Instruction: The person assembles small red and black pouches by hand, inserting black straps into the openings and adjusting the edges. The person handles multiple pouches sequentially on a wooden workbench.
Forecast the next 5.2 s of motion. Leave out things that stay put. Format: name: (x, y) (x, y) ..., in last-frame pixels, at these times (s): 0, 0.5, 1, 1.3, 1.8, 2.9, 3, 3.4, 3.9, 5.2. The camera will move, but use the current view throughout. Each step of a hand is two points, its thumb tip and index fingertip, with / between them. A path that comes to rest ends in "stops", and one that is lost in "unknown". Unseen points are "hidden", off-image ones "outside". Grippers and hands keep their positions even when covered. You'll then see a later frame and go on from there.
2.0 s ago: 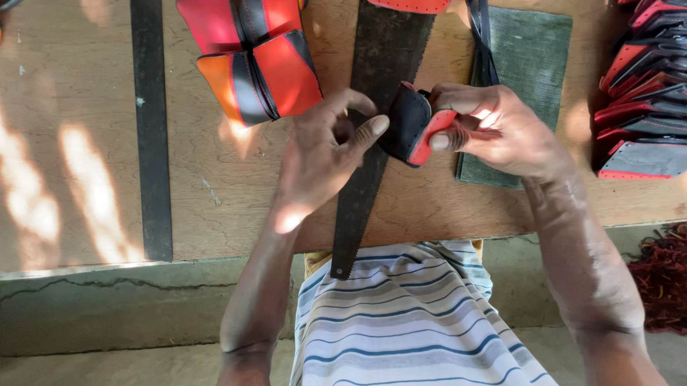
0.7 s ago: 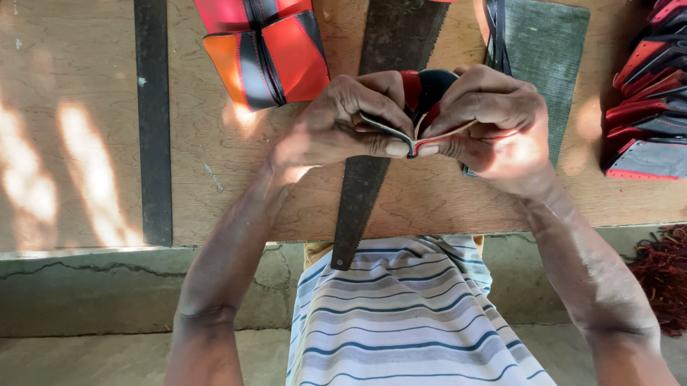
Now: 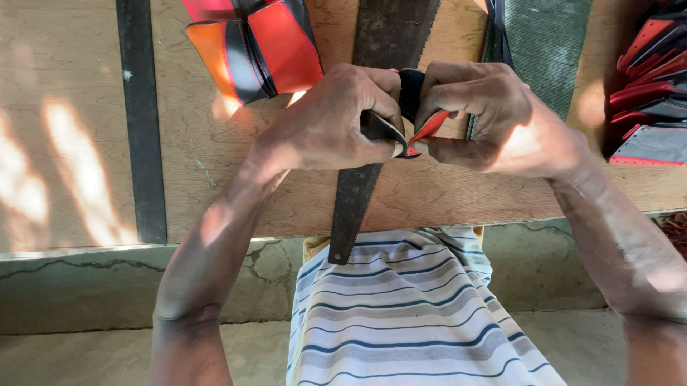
left hand: (390, 150)/(407, 132) (391, 148)/(397, 136) (386, 141)/(394, 127) (391, 140)/(394, 122) (392, 137)/(393, 124) (383, 131)/(391, 117) (389, 131)/(396, 116) (391, 133)/(394, 121) (383, 131)/(392, 122) (389, 125)/(391, 121)
right hand: (419, 148)/(425, 128) (418, 153)/(417, 130) (431, 137)/(422, 123) (429, 137)/(425, 119) (423, 138)/(424, 120) (415, 131)/(417, 107) (422, 127)/(416, 105) (418, 131)/(422, 114) (421, 133)/(417, 117) (412, 125)/(420, 116)

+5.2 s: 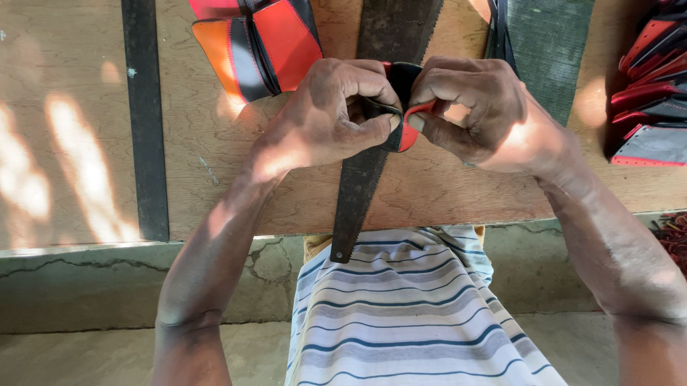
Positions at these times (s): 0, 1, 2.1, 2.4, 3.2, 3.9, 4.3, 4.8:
small red and black leather pouch: (401, 109) (401, 120) (405, 122) (401, 118) (400, 124) (393, 98) (410, 96) (401, 92)
left hand: (390, 123)/(392, 118) (388, 136)/(387, 137) (399, 132)/(394, 126) (398, 128)/(393, 119) (400, 144)/(390, 127) (354, 98)/(339, 85) (361, 112)/(366, 91) (388, 119)/(388, 93)
right hand: (413, 123)/(421, 114) (413, 140)/(413, 131) (419, 139)/(425, 123) (415, 129)/(419, 119) (413, 137)/(412, 122) (406, 147)/(409, 140) (437, 112)/(428, 94) (418, 111)/(418, 85)

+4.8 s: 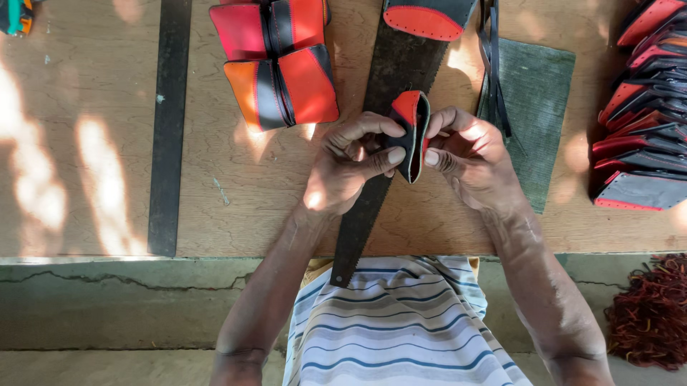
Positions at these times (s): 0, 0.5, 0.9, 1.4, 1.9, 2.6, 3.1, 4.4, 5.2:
left hand: (397, 158)/(398, 135) (398, 158)/(397, 138) (399, 159)/(398, 139) (403, 161)/(397, 140) (400, 165)/(388, 145) (395, 161)/(373, 143) (400, 156)/(388, 137) (407, 146)/(387, 132) (403, 145)/(392, 117)
right hand: (425, 153)/(426, 131) (418, 157)/(425, 135) (417, 157)/(424, 138) (414, 161)/(422, 142) (410, 162)/(434, 143) (403, 166)/(427, 151) (410, 160)/(424, 143) (414, 148)/(422, 135) (414, 145)/(417, 127)

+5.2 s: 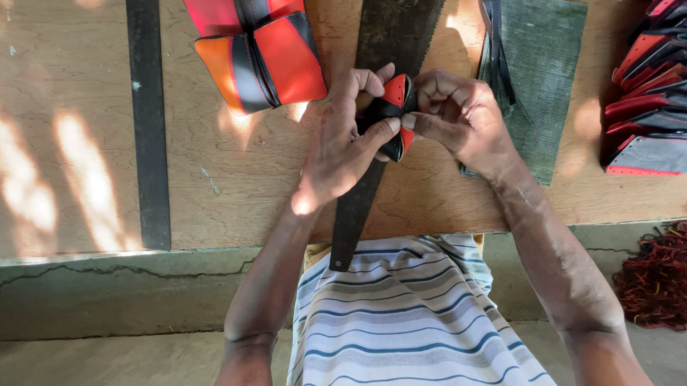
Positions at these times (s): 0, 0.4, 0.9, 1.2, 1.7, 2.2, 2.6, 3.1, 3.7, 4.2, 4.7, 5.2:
small red and black leather pouch: (394, 116) (395, 114) (398, 116) (400, 120) (399, 119) (400, 127) (397, 131) (395, 134) (397, 140) (396, 142) (397, 145) (394, 124)
left hand: (392, 124)/(379, 93) (393, 111)/(386, 66) (396, 105)/(393, 62) (397, 113)/(396, 67) (396, 108)/(398, 67) (398, 114)/(399, 72) (394, 115)/(398, 79) (390, 122)/(400, 87) (396, 121)/(405, 86) (399, 120)/(408, 88) (398, 130)/(411, 97) (402, 113)/(380, 63)
right hand: (406, 123)/(408, 102) (399, 120)/(414, 113) (402, 115)/(418, 112) (399, 119)/(418, 119) (411, 115)/(415, 118) (414, 111)/(418, 105) (404, 117)/(416, 118) (398, 119)/(419, 120) (411, 121)/(425, 122) (409, 126)/(418, 127) (414, 131)/(419, 129) (415, 125)/(419, 120)

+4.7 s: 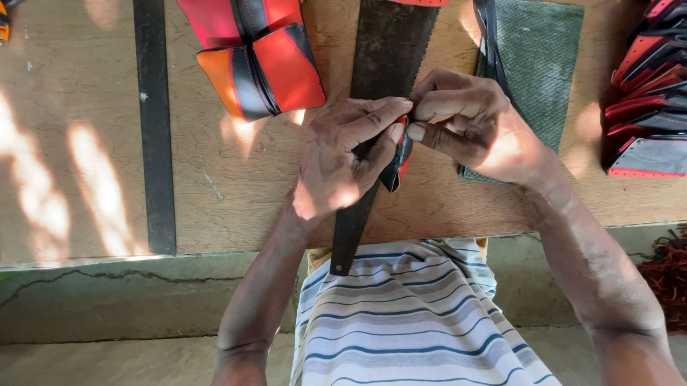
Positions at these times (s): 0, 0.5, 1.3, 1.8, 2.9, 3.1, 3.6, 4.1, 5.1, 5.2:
small red and black leather pouch: (395, 148) (390, 128) (391, 138) (383, 134) (387, 145) (389, 144) (381, 127) (386, 126) (401, 127) (390, 125)
left hand: (395, 134)/(407, 101) (397, 116)/(375, 68) (397, 138)/(409, 97) (399, 151)/(400, 127) (390, 135)/(389, 111) (390, 126)/(402, 102) (389, 120)/(389, 78) (378, 96)/(390, 78) (391, 155)/(370, 134) (384, 142)/(366, 124)
right hand: (411, 134)/(417, 132) (411, 128)/(415, 123) (413, 137)/(419, 136) (423, 156)/(422, 149) (411, 140)/(412, 128) (406, 130)/(414, 124) (399, 141)/(405, 120) (371, 160)/(397, 115) (414, 162)/(403, 98) (409, 146)/(419, 77)

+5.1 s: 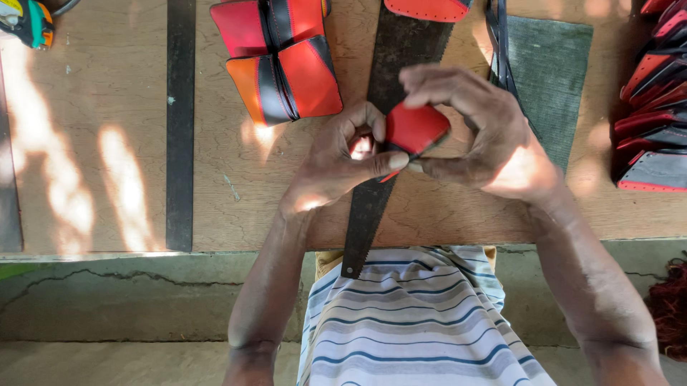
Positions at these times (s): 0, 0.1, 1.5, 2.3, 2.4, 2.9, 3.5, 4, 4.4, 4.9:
small red and black leather pouch: (413, 134) (404, 132) (403, 137) (396, 137) (396, 137) (400, 140) (401, 143) (402, 145) (401, 147) (396, 123)
left hand: (403, 161)/(383, 140) (397, 147)/(380, 130) (403, 135)/(391, 119) (392, 138)/(402, 102) (397, 136)/(403, 95) (389, 124)/(400, 94) (390, 125)/(401, 95) (393, 129)/(402, 95) (395, 140)/(411, 103) (395, 119)/(397, 72)
right hand: (425, 168)/(418, 106) (422, 151)/(434, 86) (416, 137)/(428, 118) (410, 128)/(412, 112) (404, 126)/(410, 104) (401, 127)/(405, 108) (409, 125)/(411, 112) (410, 126)/(412, 115) (415, 138)/(421, 134) (406, 107)/(407, 84)

